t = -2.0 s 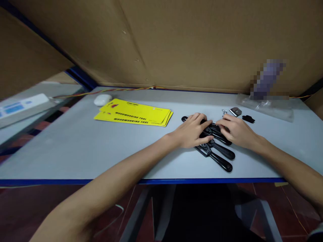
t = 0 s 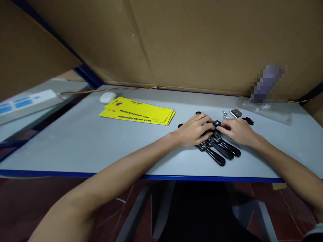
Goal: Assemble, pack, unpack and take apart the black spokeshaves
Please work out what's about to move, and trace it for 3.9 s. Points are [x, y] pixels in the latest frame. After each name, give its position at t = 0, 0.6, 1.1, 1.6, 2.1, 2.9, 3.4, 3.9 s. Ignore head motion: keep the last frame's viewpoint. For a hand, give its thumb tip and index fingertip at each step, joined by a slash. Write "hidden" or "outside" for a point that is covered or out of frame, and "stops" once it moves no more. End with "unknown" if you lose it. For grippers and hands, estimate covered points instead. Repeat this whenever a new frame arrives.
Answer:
left hand: [212, 133]/[213, 131] [210, 129]/[213, 124] [210, 129]/[216, 124] [210, 129]/[216, 122] [210, 130]/[214, 128] [209, 130]/[214, 128] [210, 130]/[213, 129] [210, 130]/[213, 130]
right hand: [218, 127]/[226, 132] [219, 127]/[226, 129] [217, 128]/[222, 129] [225, 121]/[218, 123] [223, 128]/[214, 129] [222, 129]/[214, 126] [222, 130]/[219, 132] [223, 127]/[219, 127]

